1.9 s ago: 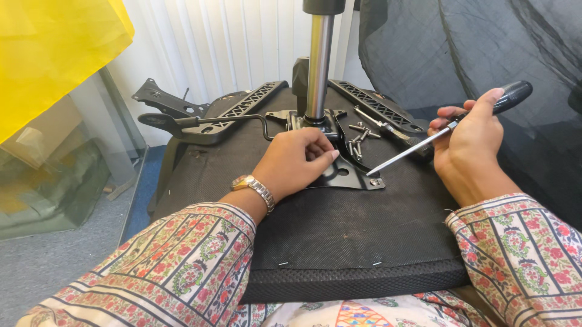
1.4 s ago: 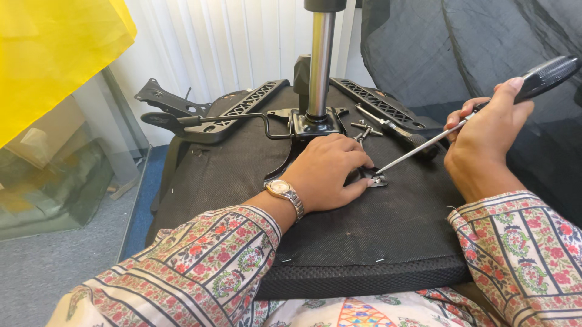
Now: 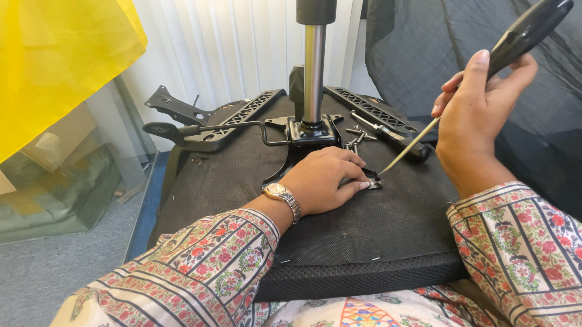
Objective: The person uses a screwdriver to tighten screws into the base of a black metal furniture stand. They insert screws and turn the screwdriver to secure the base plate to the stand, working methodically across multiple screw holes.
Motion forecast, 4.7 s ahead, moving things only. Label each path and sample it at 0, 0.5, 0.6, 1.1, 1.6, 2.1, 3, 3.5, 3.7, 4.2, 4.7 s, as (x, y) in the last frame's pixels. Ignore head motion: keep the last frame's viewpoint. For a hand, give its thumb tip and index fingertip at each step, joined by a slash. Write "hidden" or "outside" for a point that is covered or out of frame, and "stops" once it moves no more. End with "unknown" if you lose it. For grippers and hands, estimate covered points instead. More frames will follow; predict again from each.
long screwdriver with black ribbed handle: (462, 95) (439, 80) (431, 79) (426, 81) (416, 81) (407, 75) (406, 79) (408, 81) (410, 80) (420, 80) (420, 80)
left hand: (363, 187)/(363, 183) (359, 188)/(364, 185) (360, 188)/(363, 186) (361, 189)/(356, 177) (363, 187)/(354, 160) stops
right hand: (480, 60)/(495, 54) (458, 50)/(463, 40) (452, 45)/(446, 40) (420, 55)/(434, 49) (413, 60)/(412, 51) (410, 57)/(404, 51) (408, 65)/(401, 58) (404, 72)/(407, 52) (401, 68)/(406, 53) (421, 60)/(419, 49) (417, 68)/(412, 56)

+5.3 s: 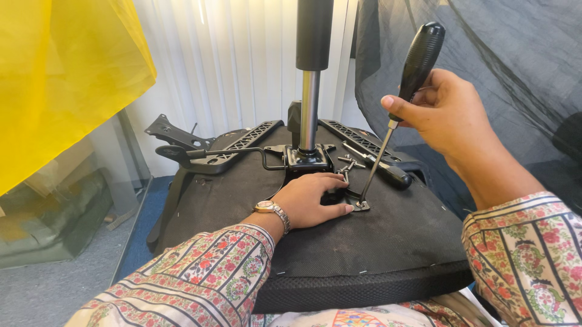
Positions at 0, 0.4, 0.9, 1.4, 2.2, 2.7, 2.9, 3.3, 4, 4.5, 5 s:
left hand: (350, 210)/(345, 185) (349, 212)/(344, 186) (349, 211)/(344, 186) (340, 201)/(332, 182) (342, 207)/(333, 193) stops
right hand: (389, 98)/(399, 90) (385, 103)/(398, 93) (387, 104)/(398, 90) (390, 102)/(392, 82) (387, 103)/(400, 86) (396, 100)/(410, 80) (396, 102)/(400, 79) (396, 101)/(400, 76) (391, 94)/(404, 88) (394, 102)/(408, 88) (401, 100)/(411, 88)

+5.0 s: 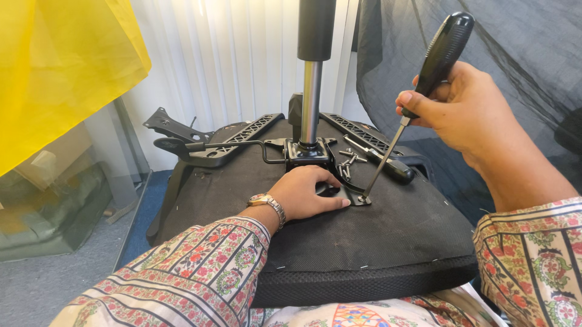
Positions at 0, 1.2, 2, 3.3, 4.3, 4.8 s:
long screwdriver with black ribbed handle: (409, 112) (417, 112) (406, 110) (401, 106) (393, 107) (395, 106)
right hand: (405, 95)/(416, 83) (414, 94)/(421, 92) (398, 101)/(412, 91) (392, 95)/(403, 85) (395, 99)/(391, 87) (399, 99)/(398, 82)

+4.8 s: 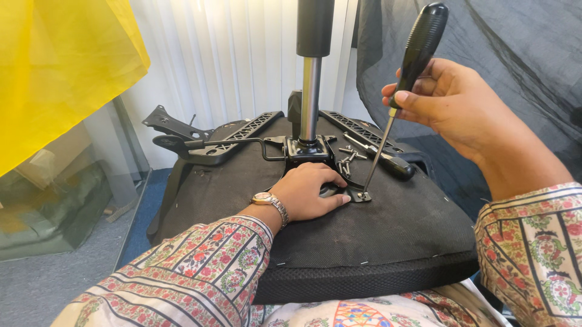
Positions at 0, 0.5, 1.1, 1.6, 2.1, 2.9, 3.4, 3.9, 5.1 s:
long screwdriver with black ribbed handle: (397, 103) (403, 106) (405, 105) (406, 107) (405, 107) (413, 108) (403, 105) stops
right hand: (400, 95)/(399, 78) (396, 93)/(408, 78) (398, 88)/(403, 72) (403, 94)/(404, 75) (403, 90)/(409, 72) (404, 87)/(420, 72) (398, 87)/(398, 73) (401, 88)/(401, 77) (396, 96)/(413, 87)

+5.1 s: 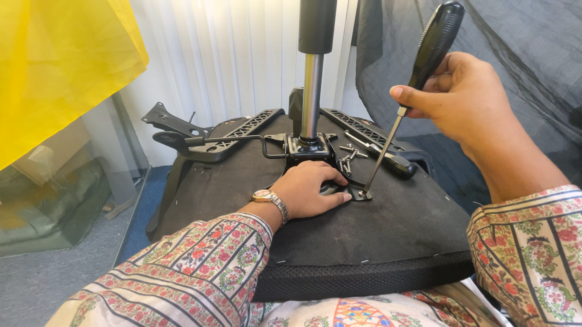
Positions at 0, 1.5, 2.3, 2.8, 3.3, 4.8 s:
long screwdriver with black ribbed handle: (406, 103) (406, 100) (408, 103) (404, 103) (408, 103) (370, 137)
left hand: (347, 200)/(342, 186) (347, 199)/(341, 185) (347, 199)/(343, 186) (347, 199)/(342, 186) (347, 200)/(342, 186) (320, 148)/(314, 130)
right hand: (396, 92)/(414, 82) (401, 81)/(403, 71) (397, 82)/(408, 71) (398, 86)/(406, 64) (403, 88)/(418, 75) (364, 146)/(366, 130)

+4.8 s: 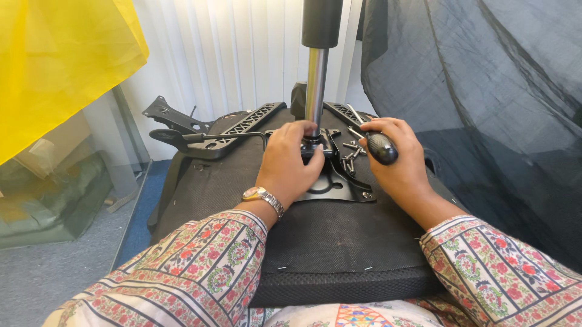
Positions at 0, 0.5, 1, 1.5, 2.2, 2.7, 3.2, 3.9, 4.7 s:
long screwdriver with black ribbed handle: (371, 134) (368, 137) (364, 141) (352, 151) (337, 143) (338, 149) stops
silver screw: hidden hidden hidden (346, 140) (348, 138) (353, 136) (347, 149) (335, 135) (332, 138)
left hand: (319, 146)/(313, 127) (325, 99)/(307, 102) (325, 109)/(309, 114) (343, 134)/(327, 147) (352, 139)/(348, 141) (344, 156)/(346, 144) (343, 155)/(341, 146) stops
right hand: (364, 143)/(367, 127) (362, 144)/(362, 128) (359, 149)/(359, 133) (356, 170)/(352, 148) (351, 160)/(349, 146) (353, 146)/(341, 141) (351, 149)/(345, 145) (339, 132)/(336, 127) (338, 137)/(334, 134)

